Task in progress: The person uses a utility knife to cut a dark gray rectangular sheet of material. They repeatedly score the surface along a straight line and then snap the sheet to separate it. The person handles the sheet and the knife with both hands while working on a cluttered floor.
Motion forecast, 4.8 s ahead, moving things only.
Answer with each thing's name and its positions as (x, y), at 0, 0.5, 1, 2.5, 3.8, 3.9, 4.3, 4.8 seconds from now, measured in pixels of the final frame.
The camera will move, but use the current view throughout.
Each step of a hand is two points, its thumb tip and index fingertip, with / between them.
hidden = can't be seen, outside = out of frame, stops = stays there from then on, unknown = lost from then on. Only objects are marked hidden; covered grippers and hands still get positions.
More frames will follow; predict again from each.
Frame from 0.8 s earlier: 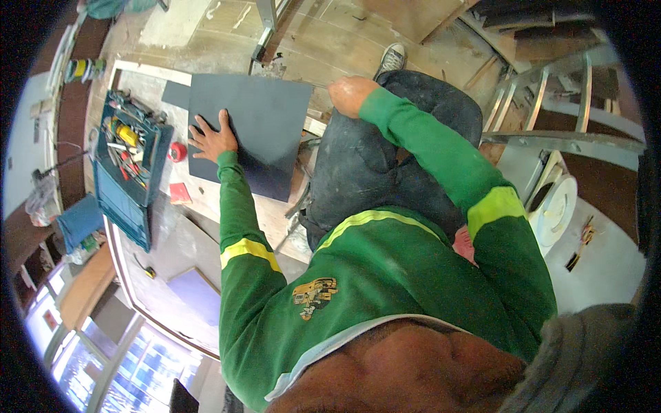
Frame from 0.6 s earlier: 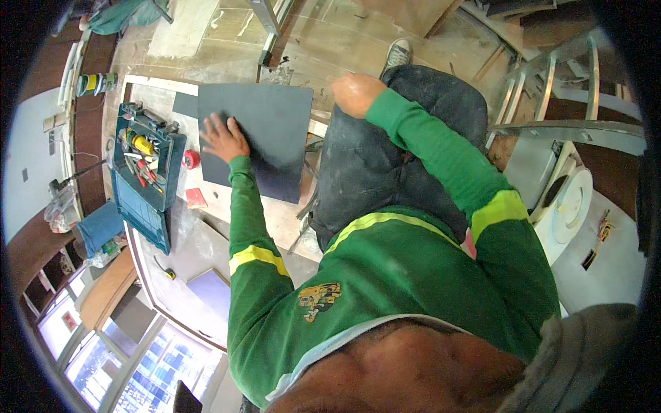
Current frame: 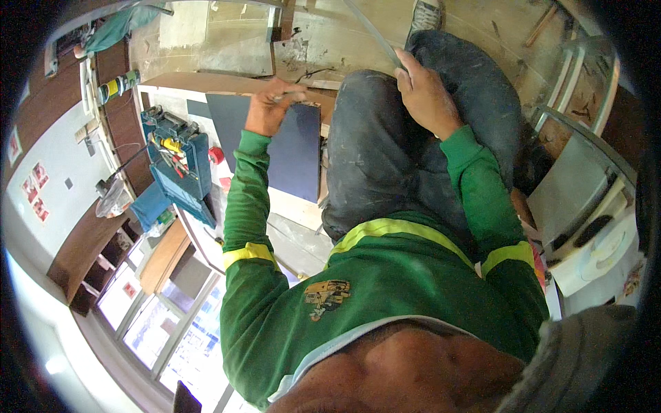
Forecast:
long metal blade tool with cream handle: (393, 56) (399, 57) (408, 61) (405, 66) (343, 82) (343, 83) (349, 77) (318, 104)
left hand: (298, 99)/(301, 91) (297, 110)/(300, 101) (304, 107)/(319, 100) (299, 113)/(300, 104) (303, 112)/(305, 96) (302, 109)/(302, 95) (295, 93)/(295, 84) (248, 124)/(230, 118)
right hand: (398, 72)/(397, 51) (397, 67)/(396, 46) (403, 61)/(406, 41) (399, 63)/(401, 52) (337, 90)/(334, 70) (340, 89)/(336, 69) (342, 88)/(345, 61) (328, 112)/(309, 88)

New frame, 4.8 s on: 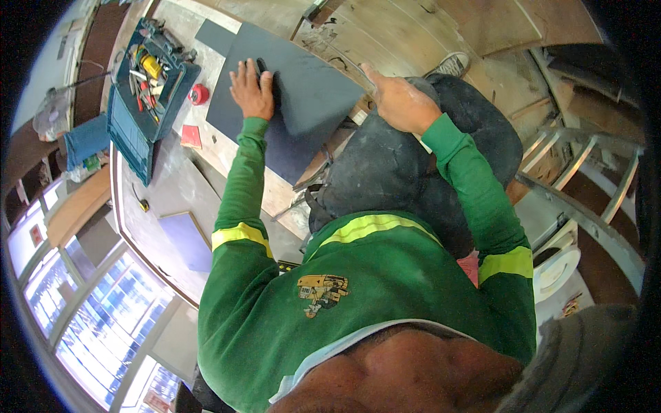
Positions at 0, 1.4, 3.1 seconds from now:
long metal blade tool with cream handle: (372, 83) (347, 70) (310, 42)
right hand: (380, 93)/(370, 66) (360, 84)/(347, 60) (312, 50)/(306, 41)

